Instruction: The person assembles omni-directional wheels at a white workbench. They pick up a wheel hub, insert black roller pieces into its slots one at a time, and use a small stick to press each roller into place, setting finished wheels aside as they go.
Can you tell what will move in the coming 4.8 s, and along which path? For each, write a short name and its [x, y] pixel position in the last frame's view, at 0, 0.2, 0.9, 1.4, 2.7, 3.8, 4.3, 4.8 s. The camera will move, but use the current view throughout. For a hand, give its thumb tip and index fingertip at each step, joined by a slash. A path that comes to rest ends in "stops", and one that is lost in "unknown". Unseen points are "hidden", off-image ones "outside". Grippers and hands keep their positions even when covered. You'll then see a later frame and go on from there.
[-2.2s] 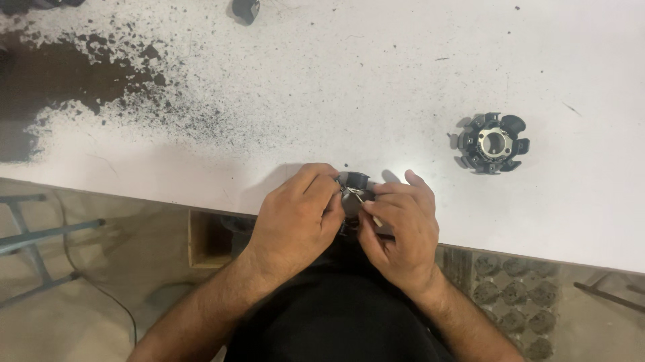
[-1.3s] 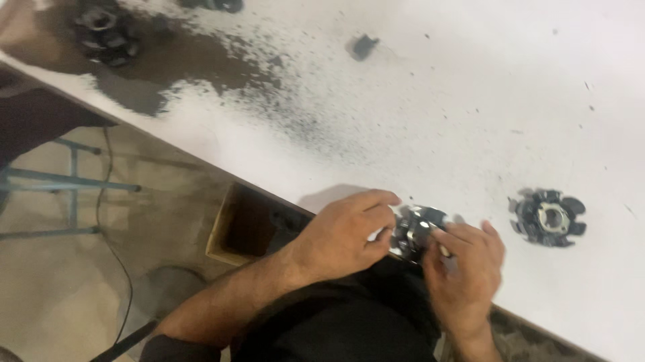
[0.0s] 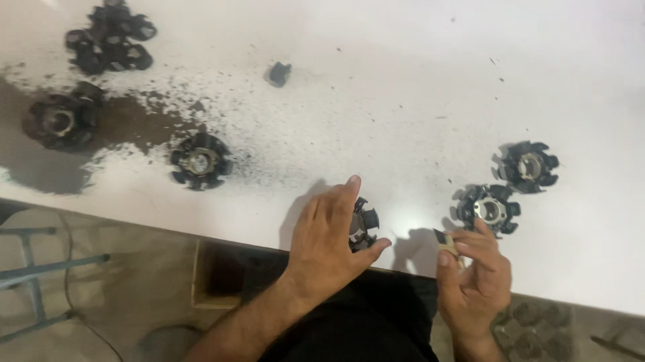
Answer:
small blade tool with beige handle: [448, 247] [443, 251] [389, 247] [387, 248] [396, 241] [395, 237] [391, 249] [385, 251]
black wheel hub with metal centre: [355, 223] [374, 221] [367, 228] [366, 230] [366, 233] [370, 239] stops
left hand: [387, 248]/[354, 176] [394, 248]/[373, 196] [361, 239]/[361, 224] [369, 239]/[368, 229] [360, 233]/[354, 215] [350, 234]/[353, 227] [360, 234]/[359, 224] [354, 235]/[351, 226]
right hand: [444, 252]/[462, 247] [437, 254]/[456, 245] [383, 249]/[391, 239] [379, 246]/[386, 237] [388, 236]/[394, 228] [385, 237]/[390, 228] [382, 247]/[388, 240] [374, 249]/[381, 240]

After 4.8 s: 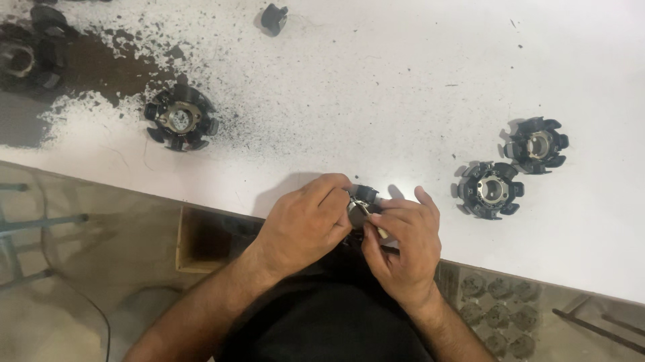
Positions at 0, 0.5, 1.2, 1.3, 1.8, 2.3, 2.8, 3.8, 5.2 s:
small blade tool with beige handle: [378, 227] [389, 218] [499, 198] [501, 209] [416, 224] [407, 227] [413, 231] [390, 233] [406, 229]
black wheel hub with metal centre: [359, 213] [367, 210] [475, 192] [474, 194] [478, 201] stops
black wheel hub with metal centre: [180, 118] [180, 118] [328, 164] [345, 170] [371, 216] [367, 218] [377, 216] [365, 211] [363, 211]
left hand: [346, 209]/[344, 199] [340, 218]/[339, 208] [313, 180]/[310, 103] [318, 170]/[307, 99] [381, 241]/[373, 198] [349, 236]/[350, 214] [386, 232]/[388, 211] [365, 215]/[366, 206] [354, 208]/[346, 196]
right hand: [366, 224]/[375, 216] [380, 212]/[385, 205] [493, 203]/[506, 204] [494, 209]/[508, 209] [409, 225]/[422, 217] [395, 222]/[407, 213] [399, 229]/[417, 219] [380, 229]/[391, 220] [396, 226]/[408, 219]

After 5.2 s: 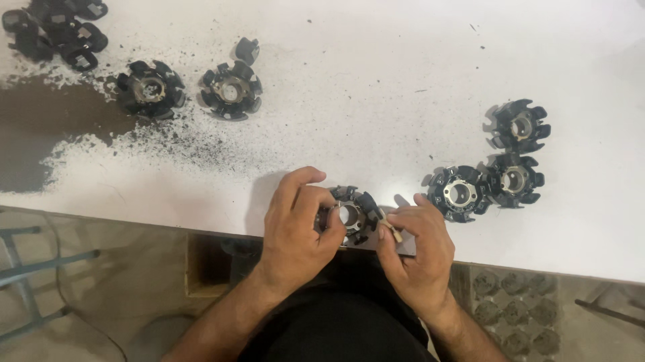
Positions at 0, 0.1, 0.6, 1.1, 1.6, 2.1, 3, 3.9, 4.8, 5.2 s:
small blade tool with beige handle: [390, 228] [387, 227] [385, 222] [383, 220] [382, 219] [373, 232] [368, 231] [489, 210] [385, 230] [379, 236]
black wheel hub with metal centre: [349, 215] [352, 215] [354, 222] [351, 221] [355, 224] [351, 224] [350, 223] [467, 190] [472, 195] [472, 195]
black wheel hub with metal centre: [230, 90] [230, 90] [230, 90] [230, 90] [230, 90] [230, 90] [230, 90] [347, 209] [354, 217] [350, 217]
left hand: [338, 213]/[329, 202] [342, 217]/[335, 205] [350, 216]/[350, 196] [342, 217]/[344, 207] [349, 217]/[353, 204] [340, 214]/[340, 204] [337, 223]/[332, 216] [364, 248]/[348, 186] [356, 221]/[359, 204] [352, 223]/[351, 210]
right hand: [381, 226]/[390, 218] [379, 223]/[387, 214] [374, 222]/[382, 212] [373, 221]/[378, 211] [372, 221]/[377, 209] [363, 230]/[369, 221] [358, 227]/[363, 220] [471, 210]/[487, 209] [376, 228]/[387, 220] [369, 234]/[378, 223]

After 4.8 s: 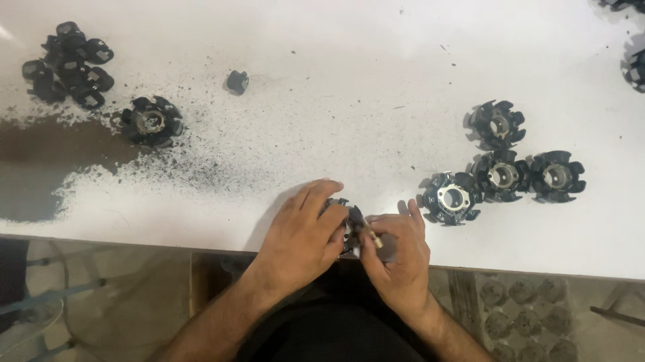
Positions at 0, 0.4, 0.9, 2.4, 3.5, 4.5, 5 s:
small blade tool with beige handle: [372, 236] [367, 243] [365, 242] [369, 229] [367, 223] [363, 239] [364, 240]
left hand: [343, 229]/[345, 213] [340, 231]/[339, 220] [347, 230]/[342, 224] [335, 222]/[334, 209] [325, 224]/[329, 216] [334, 219]/[332, 209] [335, 228]/[327, 220]
right hand: [364, 235]/[373, 227] [358, 241]/[364, 230] [358, 239]/[361, 229] [360, 227]/[365, 218] [358, 226]/[361, 213] [353, 236]/[358, 226] [355, 237]/[358, 229]

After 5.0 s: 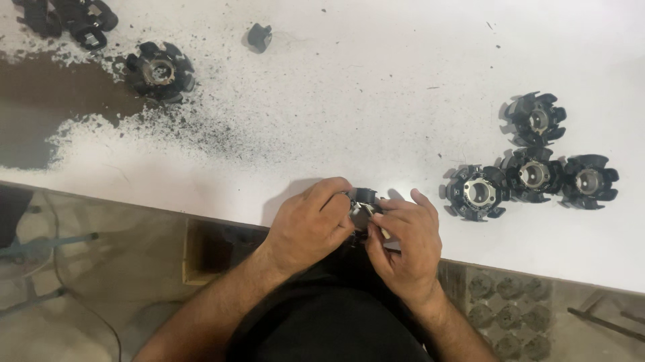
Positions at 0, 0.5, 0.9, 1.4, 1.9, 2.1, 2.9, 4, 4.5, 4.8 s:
small blade tool with beige handle: [382, 228] [371, 209] [450, 205] [487, 189] [387, 205] [366, 204] [363, 212] [357, 211] [375, 205] [371, 207]
black wheel hub with metal centre: [361, 215] [366, 211] [430, 201] [466, 184] [474, 189] stops
black wheel hub with metal centre: [159, 71] [159, 71] [155, 63] [301, 159] [337, 194] [329, 195] [337, 197] [337, 197] [336, 202] [330, 201]
left hand: [352, 212]/[346, 203] [349, 218]/[346, 211] [184, 75]/[82, 18] [327, 187]/[300, 107] [345, 205]/[332, 190] [310, 207]/[301, 195] [336, 201]/[333, 185] [335, 196]/[332, 188] [330, 199]/[327, 176] [323, 195]/[321, 185]
right hand: [372, 224]/[378, 217] [369, 217]/[369, 212] [440, 203]/[451, 196] [479, 190]/[493, 184] [380, 210]/[391, 199] [357, 207]/[361, 194] [354, 212]/[360, 200] [351, 207]/[352, 200] [366, 204]/[372, 197] [362, 203]/[366, 195]

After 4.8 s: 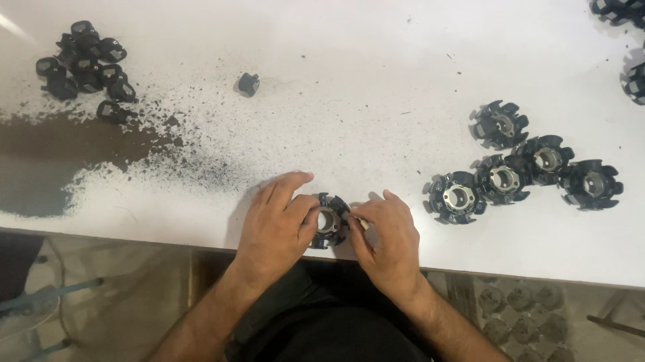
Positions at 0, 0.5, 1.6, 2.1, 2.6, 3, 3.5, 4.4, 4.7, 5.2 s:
small blade tool with beige handle: [361, 221] [351, 232] [345, 231] [342, 234] [352, 234] [535, 257] [537, 247] [541, 231] stops
black wheel hub with metal centre: [500, 125] [500, 125] [500, 125] [500, 125] [500, 125] [500, 125] [500, 125] [493, 138] [497, 138] outside
black wheel hub with metal centre: [592, 184] [592, 184] [592, 184] [592, 184] [592, 184] [592, 184] [592, 184] [605, 183] [579, 162] outside
black wheel hub with metal centre: [546, 159] [546, 159] [546, 159] [546, 159] [546, 159] [546, 159] [546, 159] [546, 159] [555, 164] outside
black wheel hub with metal centre: [502, 179] [502, 179] [502, 179] [502, 179] [502, 179] [502, 179] [511, 186] [626, 176] [594, 161] outside
black wheel hub with metal centre: [457, 197] [457, 197] [457, 197] [457, 197] [457, 197] [457, 197] [452, 210] [501, 133] [503, 134] outside
black wheel hub with metal centre: [324, 220] [329, 226] [332, 226] [332, 226] [329, 227] [340, 222] [446, 197] [499, 128] [503, 129] outside
left hand: [316, 214]/[314, 205] [320, 215]/[317, 204] [314, 223]/[312, 214] [313, 227]/[311, 218] [303, 222]/[298, 207] [379, 255]/[368, 195] [479, 240]/[500, 185] [527, 167]/[561, 113] [516, 166]/[561, 112] [586, 201]/[643, 136]
right hand: [353, 218]/[355, 211] [344, 236]/[346, 224] [338, 230]/[337, 222] [336, 231]/[335, 224] [347, 237]/[348, 227] [528, 265]/[545, 262] [508, 222]/[531, 197] [567, 195]/[617, 173] [563, 189]/[595, 166] outside

